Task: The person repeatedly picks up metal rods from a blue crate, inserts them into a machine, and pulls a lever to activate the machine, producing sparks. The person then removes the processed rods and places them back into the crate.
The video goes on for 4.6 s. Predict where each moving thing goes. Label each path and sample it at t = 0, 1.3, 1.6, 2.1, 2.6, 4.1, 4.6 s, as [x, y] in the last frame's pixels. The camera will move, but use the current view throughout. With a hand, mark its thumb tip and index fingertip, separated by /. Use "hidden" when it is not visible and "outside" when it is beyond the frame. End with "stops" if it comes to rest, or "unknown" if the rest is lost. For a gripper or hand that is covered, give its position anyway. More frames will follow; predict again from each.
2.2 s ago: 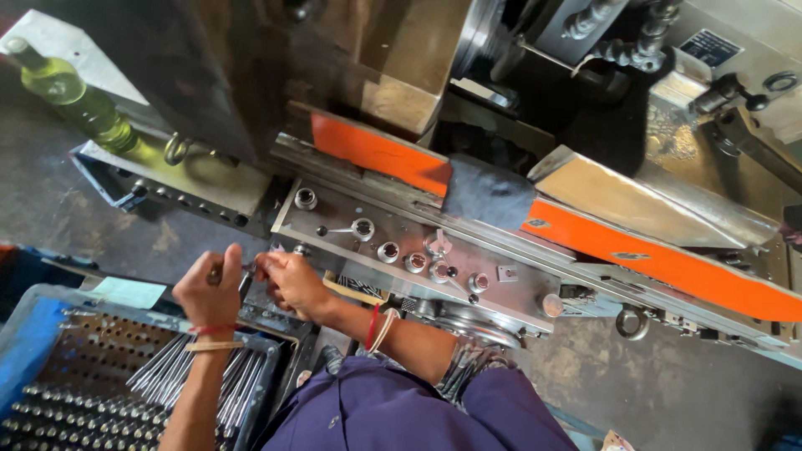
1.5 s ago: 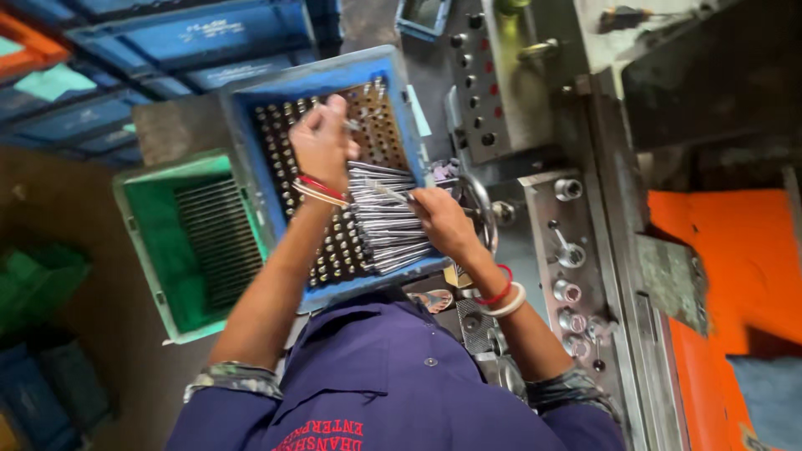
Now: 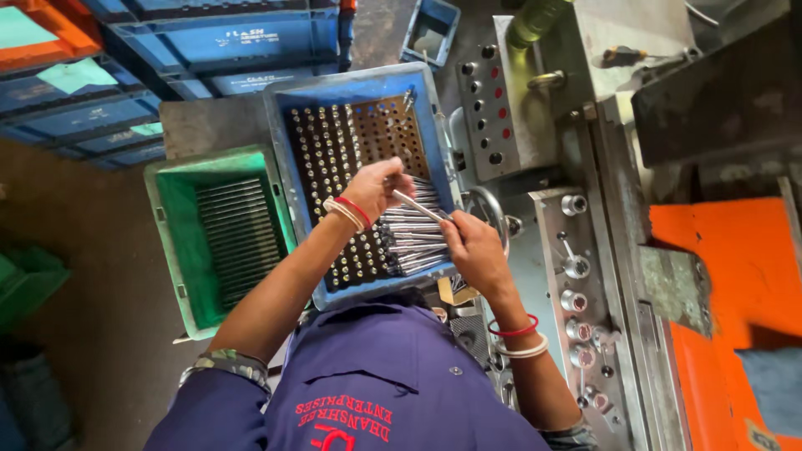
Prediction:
steel rod: [419, 207] [459, 231] [448, 228] [428, 179] [395, 186] hidden hidden
left hand: [396, 158]/[401, 173] [466, 228]/[449, 242] [472, 237]/[455, 245] [446, 176]/[451, 161] [409, 162]/[412, 166] [781, 375]/[780, 372] [770, 378]/[771, 376]
right hand: [446, 221]/[454, 231] [466, 275]/[471, 266] [452, 287]/[469, 293] [497, 287]/[515, 316] outside outside outside

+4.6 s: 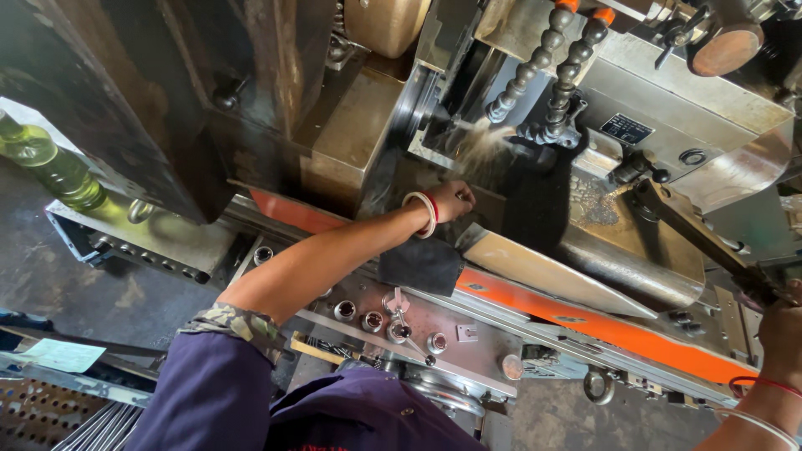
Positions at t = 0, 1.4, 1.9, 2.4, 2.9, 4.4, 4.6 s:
steel rod: hidden [490, 185] [490, 181] [489, 181] [486, 181] [486, 137] [487, 136]
steel rod: hidden [495, 136] [495, 136] [498, 137] [498, 137] [486, 141] [483, 156]
long dark machine lever: [704, 236] [712, 246] [711, 248] [714, 247] [716, 249] [722, 249] [706, 239]
left hand: [474, 207]/[475, 203] [498, 121]/[500, 136] [488, 114]/[494, 130] [489, 119]/[492, 137] [467, 118]/[478, 129] [462, 121]/[467, 123] [484, 129]/[484, 127]
right hand: [793, 278]/[785, 284] [799, 297]/[788, 325] outside/[792, 339] outside/[793, 333] outside/[798, 325] [789, 315]/outside [792, 342]/[793, 338]

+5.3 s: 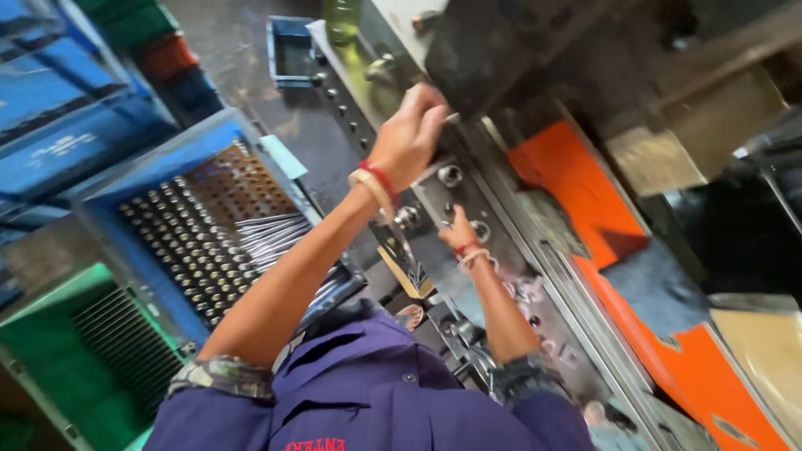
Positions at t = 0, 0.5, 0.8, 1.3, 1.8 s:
steel rod: [439, 123] [300, 181] [255, 173] [248, 206] [212, 158]
left hand: [445, 110]/[439, 105] [321, 149]/[320, 170] [289, 148]/[293, 169] [281, 185]/[277, 205] [237, 156]/[233, 168]
right hand: [440, 221]/[457, 191] [337, 173]/[333, 196] [324, 168]/[319, 192] [285, 207]/[296, 209] [312, 242]/[300, 237]

